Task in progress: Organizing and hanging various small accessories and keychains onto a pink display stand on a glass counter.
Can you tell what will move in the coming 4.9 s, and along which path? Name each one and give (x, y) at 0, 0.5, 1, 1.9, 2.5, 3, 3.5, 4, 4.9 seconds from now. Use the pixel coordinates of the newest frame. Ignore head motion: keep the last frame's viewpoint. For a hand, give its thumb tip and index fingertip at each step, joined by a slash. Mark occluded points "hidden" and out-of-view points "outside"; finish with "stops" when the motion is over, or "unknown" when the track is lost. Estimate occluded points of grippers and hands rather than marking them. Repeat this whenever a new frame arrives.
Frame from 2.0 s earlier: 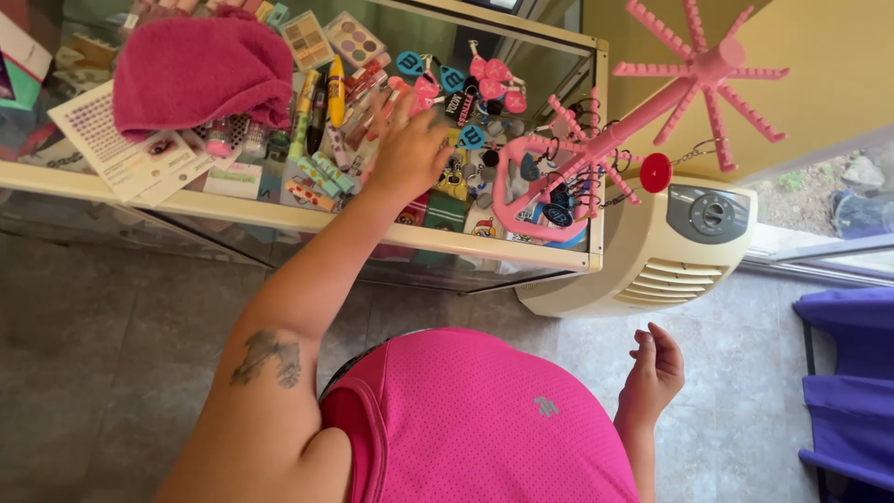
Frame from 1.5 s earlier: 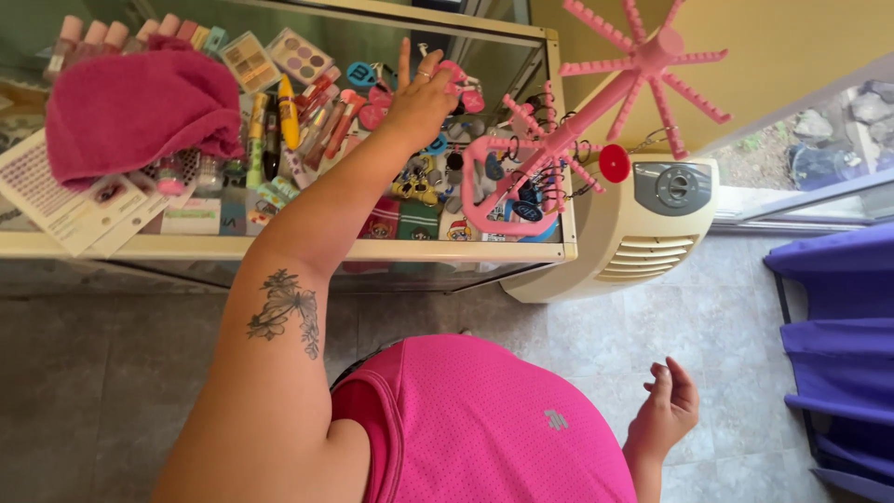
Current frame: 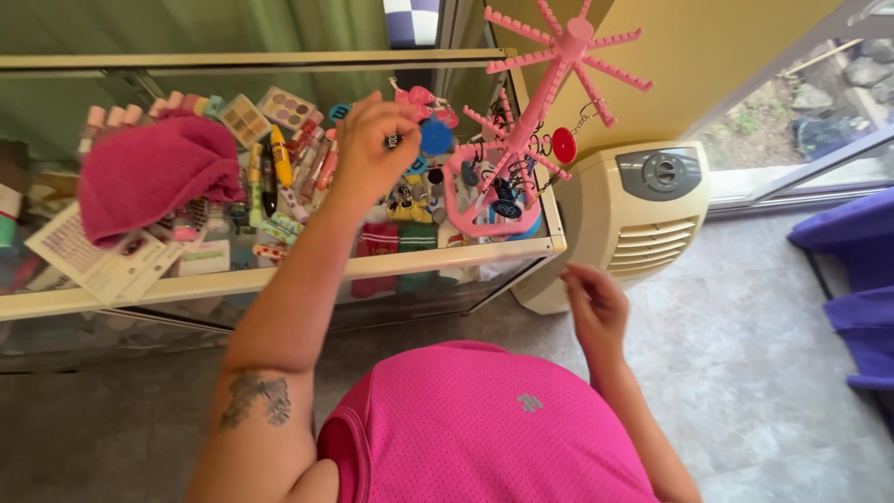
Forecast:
round blue keychain: (436, 137) (502, 239) (562, 278) (593, 211) (570, 179) (573, 174) (563, 157) (574, 154) (574, 154)
left hand: (421, 140)/(421, 144) (484, 233)/(483, 231) (541, 260)/(548, 268) (606, 205)/(601, 209) (574, 188)/(568, 166) (571, 190)/(559, 164) (560, 193)/(539, 168) (438, 231)/(423, 220) (389, 234)/(380, 224)
right hand: (568, 281)/(572, 268) (516, 262)/(536, 250) (609, 262)/(616, 247) (626, 151)/(630, 146) (609, 123)/(610, 116) (612, 130)/(618, 116) (615, 140)/(620, 128) (617, 206)/(622, 198) (616, 278)/(615, 270)

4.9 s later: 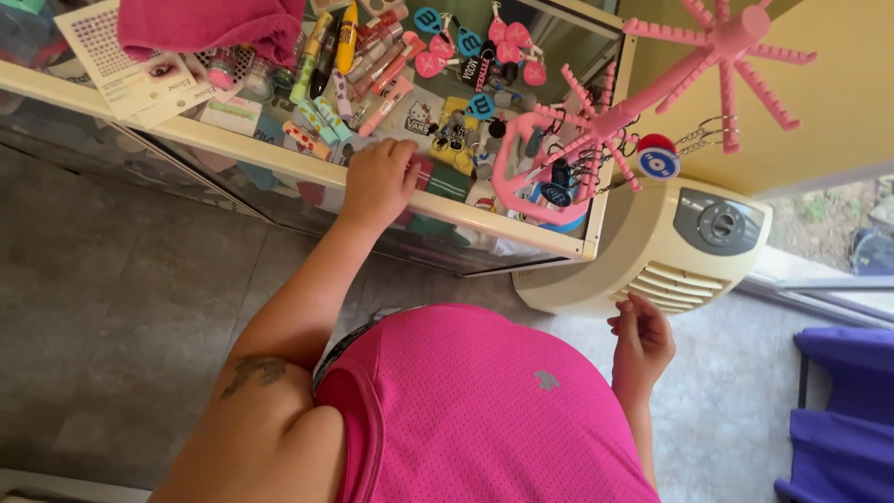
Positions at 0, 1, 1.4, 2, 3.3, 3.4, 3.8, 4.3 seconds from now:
black Fitness Moda keychain: (478, 70) (478, 70) (478, 70) (478, 70) (478, 70) (478, 70) (463, 49) (466, 28)
left hand: (421, 165)/(415, 151) (401, 118)/(401, 88) (402, 108)/(400, 79) (389, 125)/(406, 97) (474, 80)/(476, 55) (467, 68)/(468, 50) (461, 43)/(459, 43) (472, 22)/(475, 22)
right hand: (628, 306)/(630, 299) (605, 338)/(606, 331) (601, 331)/(601, 324) (612, 332)/(612, 325) (643, 360)/(645, 353) (642, 359)/(644, 352) (635, 348)/(637, 341) (630, 347)/(632, 340)

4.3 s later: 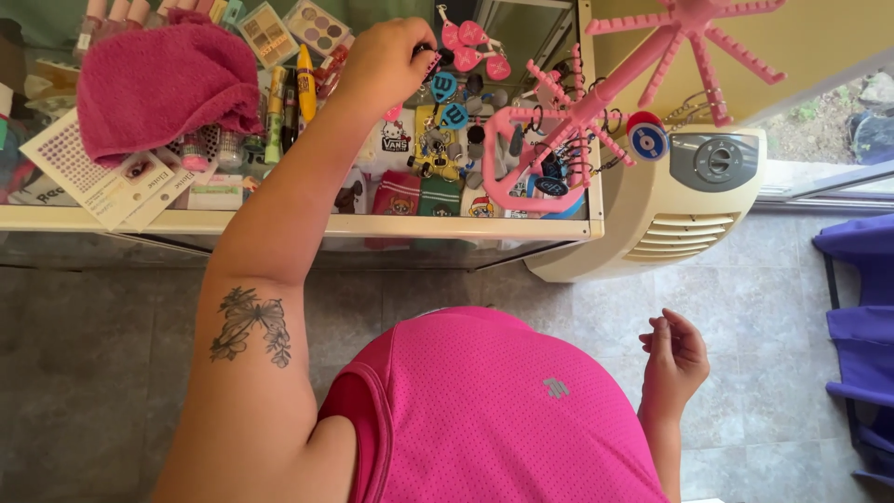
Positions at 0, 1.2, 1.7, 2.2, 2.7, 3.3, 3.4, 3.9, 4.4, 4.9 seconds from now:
black Fitness Moda keychain: (425, 59) (553, 221) (574, 159) (573, 150) (574, 137) (591, 141) (591, 141) (600, 129) (609, 117) (596, 139)
left hand: (428, 50)/(430, 48) (535, 221)/(539, 208) (555, 146)/(556, 131) (552, 145)/(554, 129) (550, 149)/(552, 121) (535, 199)/(527, 167) (575, 191)/(559, 132) (652, 123)/(623, 82) (639, 122)/(631, 90) (587, 93)/(627, 73)
right hand: (663, 322)/(663, 315) (596, 217)/(601, 215) (653, 105)/(651, 93) (659, 108)/(648, 88) (707, 285)/(710, 280) (638, 359)/(646, 342) (642, 365)/(649, 349) (651, 410)/(657, 395) (652, 413)/(659, 399) (642, 415)/(651, 402)

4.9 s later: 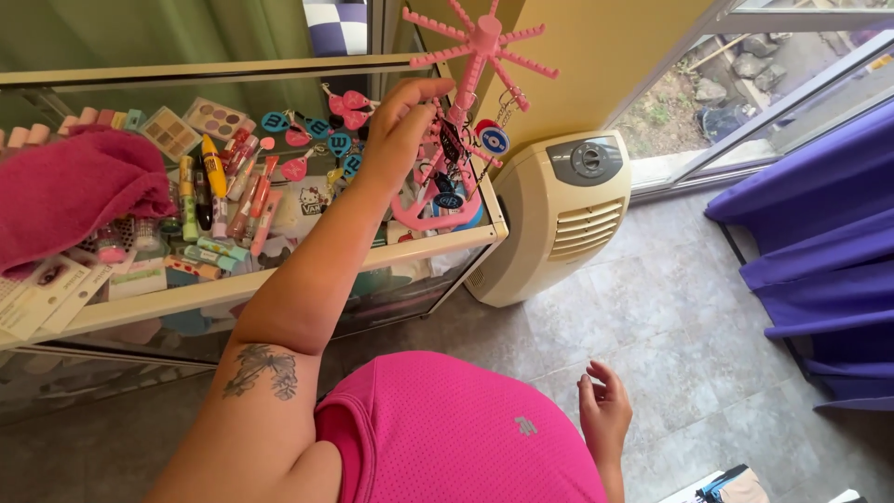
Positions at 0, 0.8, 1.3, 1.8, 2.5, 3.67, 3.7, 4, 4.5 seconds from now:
left hand: (428, 109)/(454, 89) (428, 150)/(435, 109) (427, 156)/(435, 113) (424, 158)/(436, 116) (426, 157)/(437, 114) (395, 154)/(403, 116) (384, 151)/(391, 118) (282, 150)/(286, 142) (290, 138)/(286, 143)
right hand: (585, 378)/(589, 364) (580, 371)/(585, 357) (578, 365)/(583, 352) (579, 368)/(584, 354) (579, 369)/(584, 355) (574, 369)/(578, 356) (572, 369)/(577, 356) (554, 358)/(558, 345) (521, 337)/(525, 323)

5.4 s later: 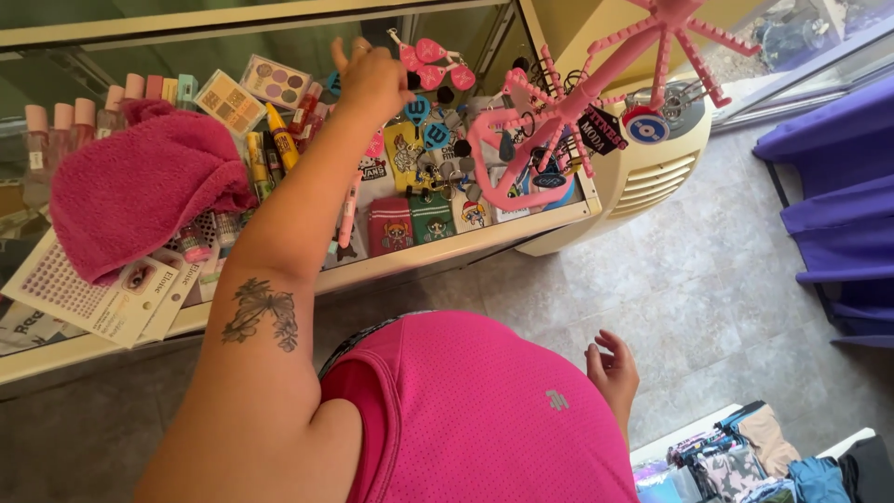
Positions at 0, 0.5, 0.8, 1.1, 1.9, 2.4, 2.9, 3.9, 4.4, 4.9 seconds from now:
black Fitness Moda keychain: (599, 131) (599, 131) (599, 131) (599, 131) hidden hidden (576, 219) (596, 153) (605, 148) (593, 139)
left hand: (415, 97)/(404, 97) (421, 85)/(415, 66) (481, 81)/(471, 64) (587, 178)/(580, 105) (577, 153)/(599, 120) (631, 175)/(634, 176) (636, 183)/(627, 183) (642, 74)/(643, 84) (631, 78)/(646, 91) (564, 139)/(565, 140)
right hand: (594, 346)/(600, 333) (594, 344)/(600, 331) (618, 290)/(623, 278) (652, 139)/(662, 112) (656, 143)/(642, 143) (613, 187)/(601, 194) (615, 182)/(604, 193) (602, 156)/(612, 138) (602, 151)/(606, 134) (599, 160)/(606, 149)

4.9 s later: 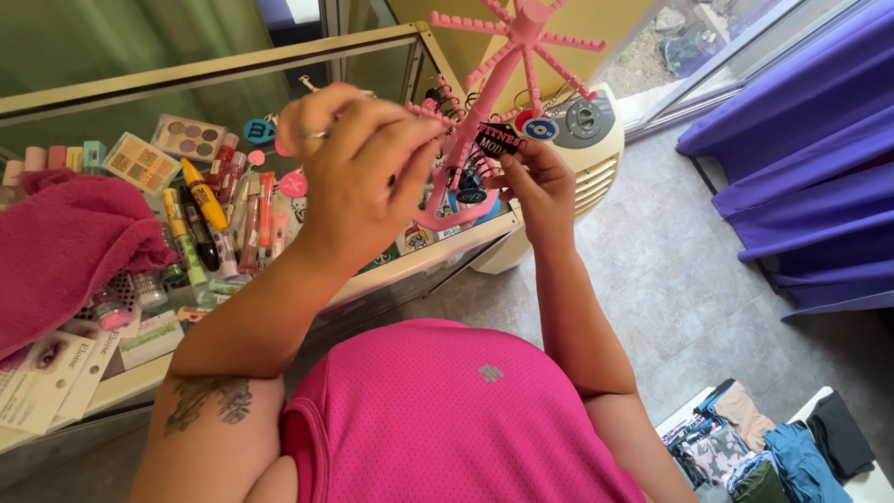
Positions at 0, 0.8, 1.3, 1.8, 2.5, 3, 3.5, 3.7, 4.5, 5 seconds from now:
small black keychain: (357, 128) (357, 128) (357, 128) (357, 128) (357, 128) (360, 124) (312, 96) (316, 124) (309, 175) (323, 185)
left hand: (436, 133)/(436, 134) (282, 205)/(278, 199) (287, 211)/(282, 205) (305, 161)/(301, 161) (334, 122)/(333, 123) (353, 129)/(373, 116) (323, 109)/(331, 86) (329, 137)/(334, 113) (326, 190)/(324, 153) (339, 198)/(333, 162)
right hand: (504, 161)/(509, 150) (499, 171)/(504, 158) (510, 166)/(507, 159) (510, 169)/(498, 160) (567, 284)/(560, 277) (573, 284)/(566, 277) (462, 254)/(458, 236) (379, 202)/(383, 161) (335, 179)/(337, 156) (351, 170)/(353, 174)

